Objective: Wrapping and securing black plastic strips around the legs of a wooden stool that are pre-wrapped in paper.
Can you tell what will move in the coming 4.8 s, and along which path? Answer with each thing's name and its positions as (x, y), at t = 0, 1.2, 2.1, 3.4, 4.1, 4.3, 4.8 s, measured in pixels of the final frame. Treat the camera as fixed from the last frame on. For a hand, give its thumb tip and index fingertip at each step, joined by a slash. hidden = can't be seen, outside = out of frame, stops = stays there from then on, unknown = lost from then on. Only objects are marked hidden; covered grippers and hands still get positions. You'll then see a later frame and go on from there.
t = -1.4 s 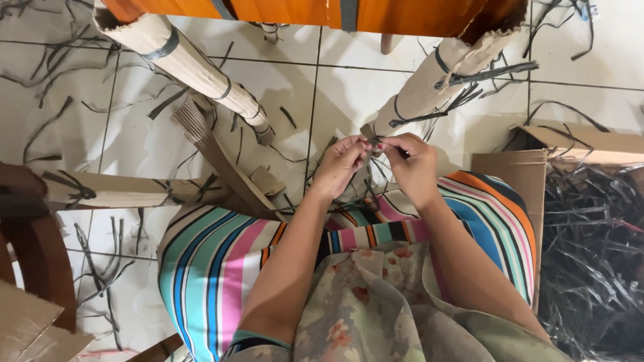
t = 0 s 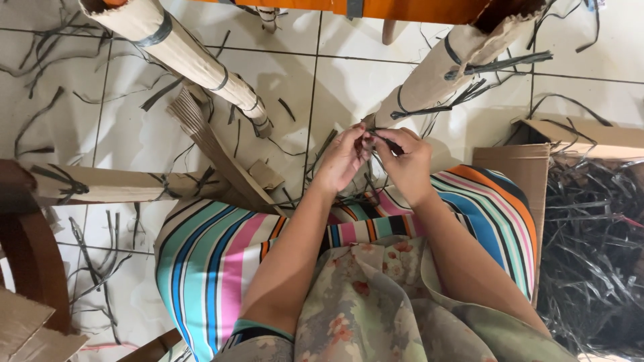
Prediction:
left hand: (362, 125)/(362, 128) (359, 118)/(363, 129) (360, 123)/(364, 119) (371, 139)/(374, 131) (369, 138)/(376, 131) (372, 135)/(376, 129) (375, 133)/(377, 132)
right hand: (378, 138)/(378, 134) (381, 141)/(378, 139) (385, 147)/(383, 144) (375, 185)/(374, 184) (382, 141)/(381, 138) (377, 136)/(378, 135) (386, 138)/(386, 134)

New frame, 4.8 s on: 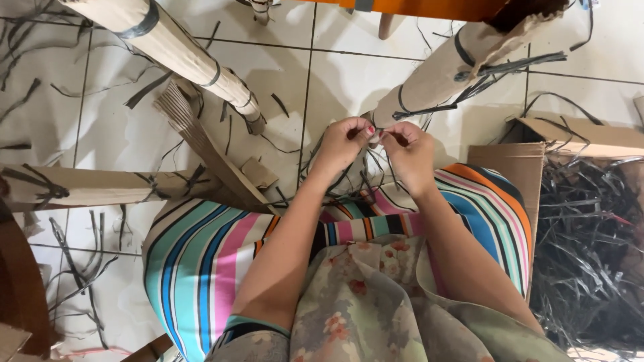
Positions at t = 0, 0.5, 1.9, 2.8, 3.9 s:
left hand: (371, 131)/(374, 130) (377, 128)/(378, 129) (378, 144)/(377, 133) (374, 140)/(372, 127) (356, 124)/(361, 130)
right hand: (384, 137)/(383, 132) (392, 141)/(395, 137) (392, 145)/(392, 143) (382, 137)/(379, 134) (389, 139)/(404, 130)

